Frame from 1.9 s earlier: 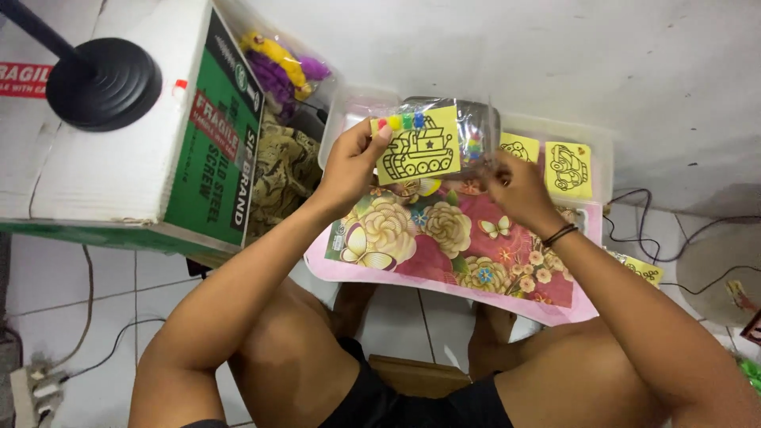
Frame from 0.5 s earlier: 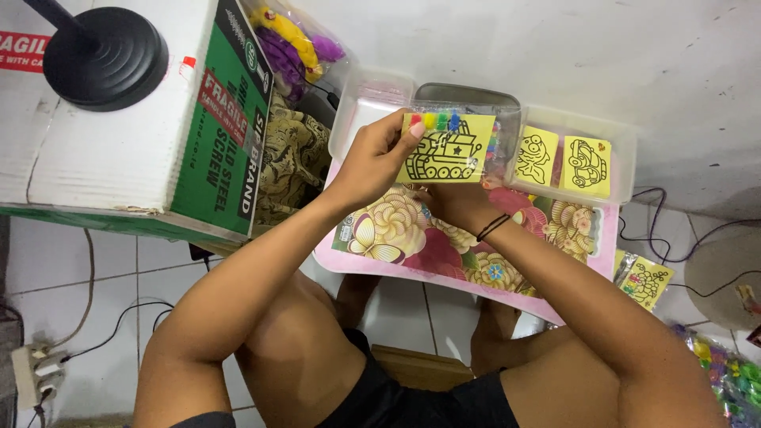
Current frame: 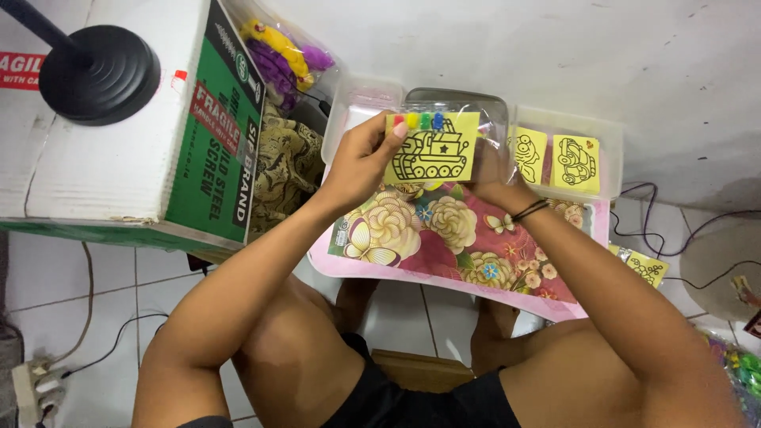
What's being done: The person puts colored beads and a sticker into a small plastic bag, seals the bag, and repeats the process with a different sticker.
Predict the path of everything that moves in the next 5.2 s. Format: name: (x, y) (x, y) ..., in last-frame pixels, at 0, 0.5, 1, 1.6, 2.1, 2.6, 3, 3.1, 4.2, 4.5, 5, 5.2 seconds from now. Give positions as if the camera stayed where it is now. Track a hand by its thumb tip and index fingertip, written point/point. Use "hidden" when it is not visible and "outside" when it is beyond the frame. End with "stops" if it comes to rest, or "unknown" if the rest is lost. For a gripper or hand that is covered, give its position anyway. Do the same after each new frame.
clear bag with yellow tank sticker and colored beads: (432, 147) (430, 142) (439, 150) (461, 167) (469, 170) (458, 164) (462, 168) (463, 169) (470, 175) stops
left hand: (398, 128)/(413, 140) (393, 124)/(409, 128) (402, 130)/(415, 140) (421, 142)/(436, 137) (432, 148)/(447, 145) (422, 142)/(439, 138) (424, 145)/(441, 140) (426, 146)/(443, 142) (432, 150)/(451, 147) (437, 154)/(455, 152) (437, 151)/(455, 147) (435, 149)/(454, 145)
right hand: (457, 156)/(466, 159) (552, 141)/(553, 132) (589, 155)/(585, 148) (544, 165)/(548, 151) (557, 149)/(558, 145) (575, 149)/(566, 134) (554, 173)/(572, 161) (552, 175)/(569, 165) (542, 179)/(556, 164) (544, 183)/(561, 168) (563, 168)/(568, 154) (562, 164)/(566, 151)

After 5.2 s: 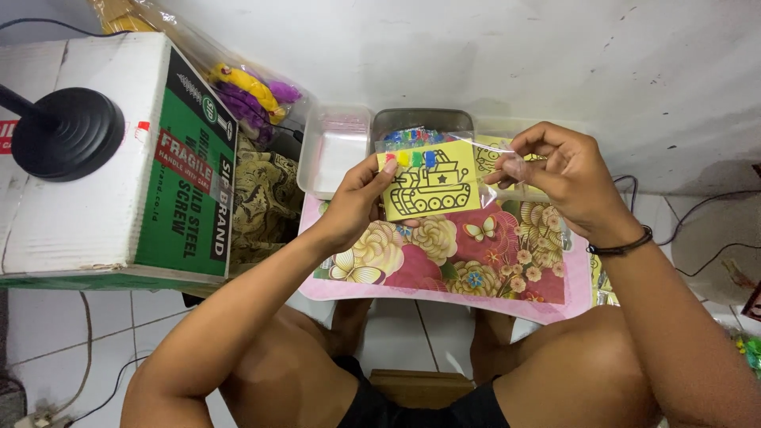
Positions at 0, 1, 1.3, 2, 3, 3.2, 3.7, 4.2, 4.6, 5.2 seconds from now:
clear bag with yellow tank sticker and colored beads: (429, 182) (412, 148) (446, 156) (445, 192) (447, 209) (446, 212) (443, 202) (440, 196) (446, 211) (441, 198)
left hand: (390, 163)/(409, 157) (366, 147)/(384, 135) (403, 179)/(412, 171) (432, 216)/(423, 183) (419, 199)/(422, 186) (400, 175)/(412, 178) (408, 185)/(395, 145) (408, 182)/(408, 175) (406, 181)/(404, 170) (408, 188)/(413, 174)
right hand: (506, 164)/(508, 151) (467, 177)/(458, 167) (490, 148)/(485, 151) (485, 163)/(477, 171) (479, 181)/(475, 175) (479, 185)/(475, 177) (473, 177)/(465, 152) (474, 180)/(473, 174) (477, 171)/(474, 178) (474, 183)/(477, 135)

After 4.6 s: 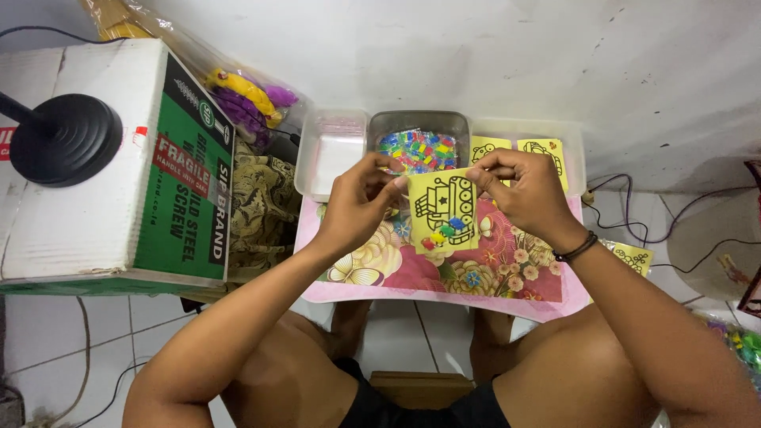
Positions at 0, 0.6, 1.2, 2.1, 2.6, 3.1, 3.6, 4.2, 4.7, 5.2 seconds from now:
clear bag with yellow tank sticker and colored beads: (444, 210) (438, 198) (441, 191) (496, 165) (570, 164) (664, 219) (659, 299) (593, 312) (577, 262) (571, 251)
left hand: (402, 181)/(401, 171) (405, 188)/(410, 174) (405, 193)/(410, 166) (418, 213)/(425, 187) (436, 220)/(448, 186) (463, 228)/(470, 182) (448, 223)/(455, 182) (441, 227)/(448, 186) (428, 226)/(427, 186) (419, 218)/(422, 181)
right hand: (473, 170)/(470, 178) (471, 183)/(473, 135) (472, 177)/(472, 166) (524, 148)/(528, 141) (598, 141)/(605, 139) (695, 210)/(704, 212) (693, 299)/(692, 296) (618, 312)/(616, 311) (591, 262)/(591, 261) (588, 249)/(587, 248)

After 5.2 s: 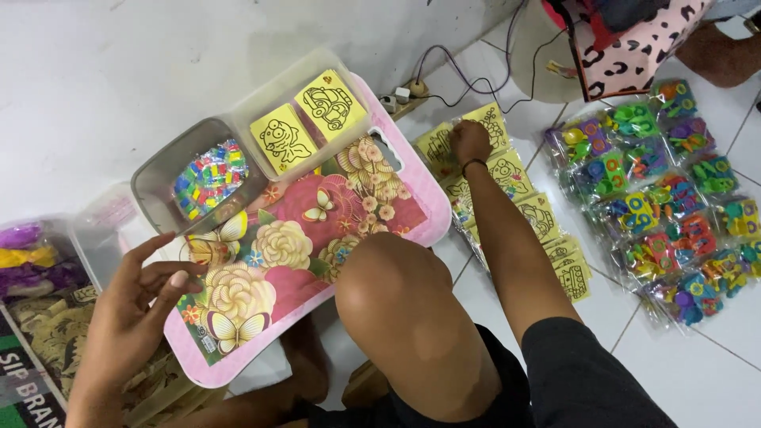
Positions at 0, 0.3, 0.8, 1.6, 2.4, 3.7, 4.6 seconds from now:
clear bag with yellow tank sticker and colored beads: (442, 146) (442, 147) (429, 160) hidden hidden hidden hidden
small clear plastic bag: hidden hidden hidden hidden hidden (98, 246) (168, 251)
left hand: (181, 280)/(168, 237) (195, 279)/(183, 234) (208, 312)/(212, 290) (174, 340)/(176, 334) (179, 332)/(180, 326) (91, 276)/(123, 266) (146, 261)/(154, 255)
right hand: (454, 135)/(453, 134) (464, 132)/(462, 134) (395, 48)/(389, 43) (133, 233)/(133, 231) (160, 232)/(161, 238) (140, 277)/(152, 282) (191, 229)/(184, 226)

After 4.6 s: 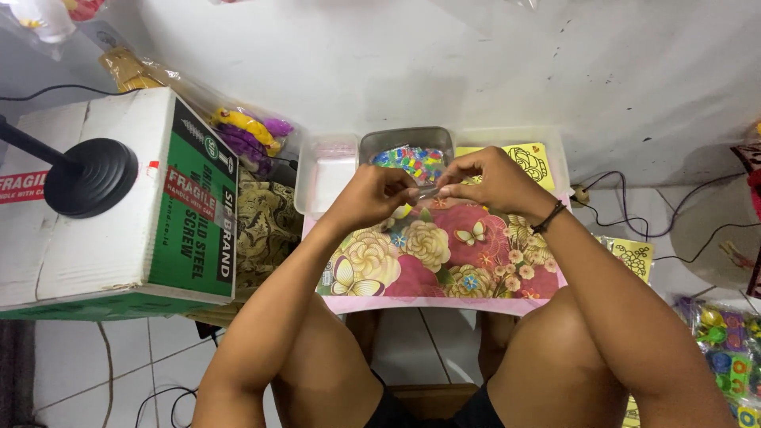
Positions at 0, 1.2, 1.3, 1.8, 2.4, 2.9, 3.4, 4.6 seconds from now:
small clear plastic bag: (424, 197) (432, 182) (433, 180) (434, 188) (429, 198) (431, 205) (439, 191) (437, 193)
left hand: (412, 195)/(415, 194) (427, 205)/(414, 197) (424, 206)/(410, 199) (431, 206)/(429, 186) (439, 219)/(441, 191) (441, 229)/(450, 186) (433, 221)/(433, 189) (423, 224)/(424, 187)
right hand: (447, 194)/(444, 189) (442, 172)/(435, 153) (435, 190)/(432, 164) (459, 177)/(450, 178) (446, 207)/(435, 203) (441, 218)/(427, 209) (506, 122)/(500, 144) (531, 181)/(527, 157)

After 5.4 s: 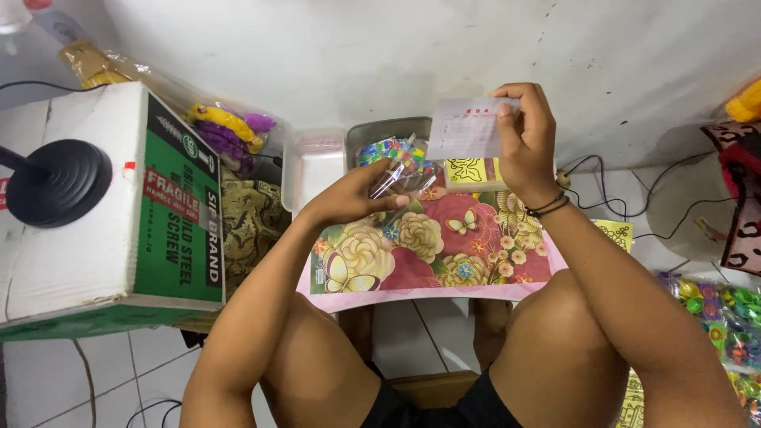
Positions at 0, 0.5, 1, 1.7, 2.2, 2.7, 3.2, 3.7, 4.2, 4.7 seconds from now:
yellow car sticker: (471, 128) (448, 156) (430, 185) (435, 188) (442, 183) (432, 183) (420, 165) (412, 191) (417, 198) (414, 216)
small clear plastic bag: (405, 178) (400, 188) (403, 203) (400, 213) (401, 215) (401, 221) (398, 193) (405, 211) (413, 214) (414, 223)
left hand: (399, 203)/(401, 177) (402, 213)/(412, 188) (407, 223)/(416, 192) (403, 209)/(414, 210) (395, 180)/(405, 206) (392, 182)/(401, 180) (391, 188)/(394, 180) (397, 188)/(400, 179) (407, 195)/(401, 185) (402, 186)/(402, 179)
right hand: (506, 107)/(492, 98) (484, 125)/(465, 126) (446, 158)/(432, 148) (452, 179)/(442, 173) (451, 172)/(439, 166) (481, 182)/(440, 192) (452, 153)/(443, 124) (442, 158)/(431, 154) (438, 176)/(426, 155) (437, 187)/(423, 175)

